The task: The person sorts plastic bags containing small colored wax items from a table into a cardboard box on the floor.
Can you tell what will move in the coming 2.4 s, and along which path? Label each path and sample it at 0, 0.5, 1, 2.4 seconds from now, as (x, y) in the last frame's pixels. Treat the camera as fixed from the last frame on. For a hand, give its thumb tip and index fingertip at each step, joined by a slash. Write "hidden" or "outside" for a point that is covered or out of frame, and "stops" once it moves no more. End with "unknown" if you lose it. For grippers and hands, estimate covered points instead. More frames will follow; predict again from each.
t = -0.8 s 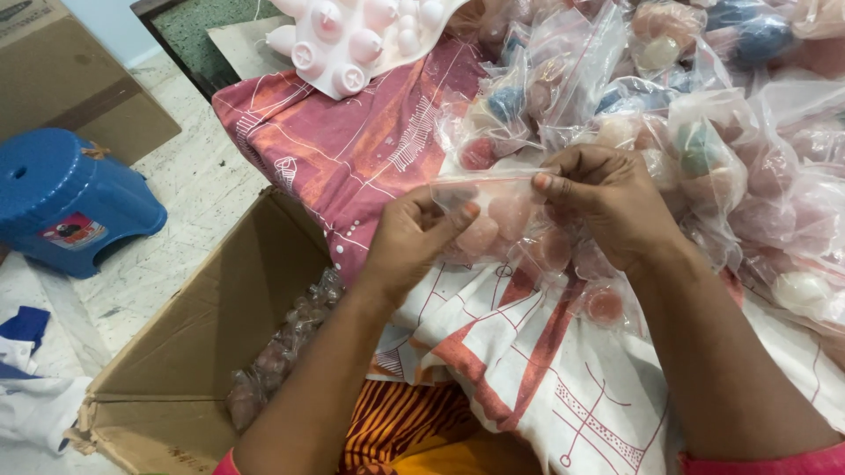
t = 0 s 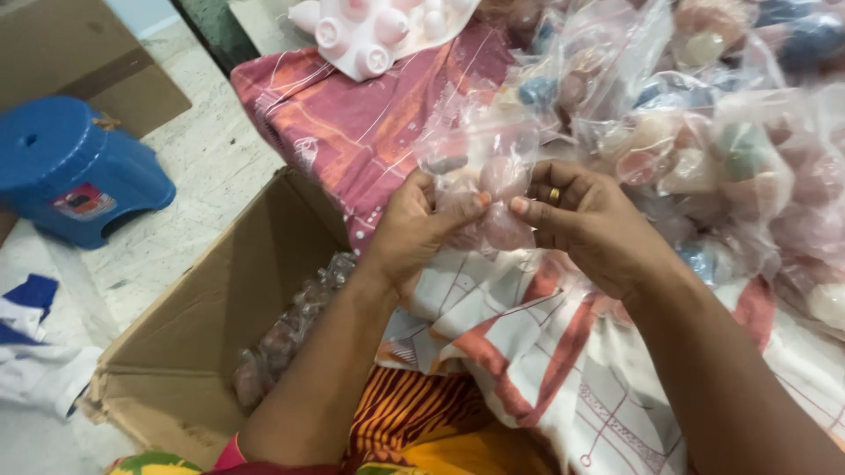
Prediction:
clear zip bag of pink wax pieces: (481, 185) (260, 250) (313, 323) hidden
left hand: (481, 202)/(467, 167) (244, 267)/(253, 236) (314, 320)/(311, 316) (380, 219)/(381, 185)
right hand: (514, 207)/(508, 189) (288, 270)/(298, 234) (330, 325)/(340, 304) (355, 213)/(356, 207)

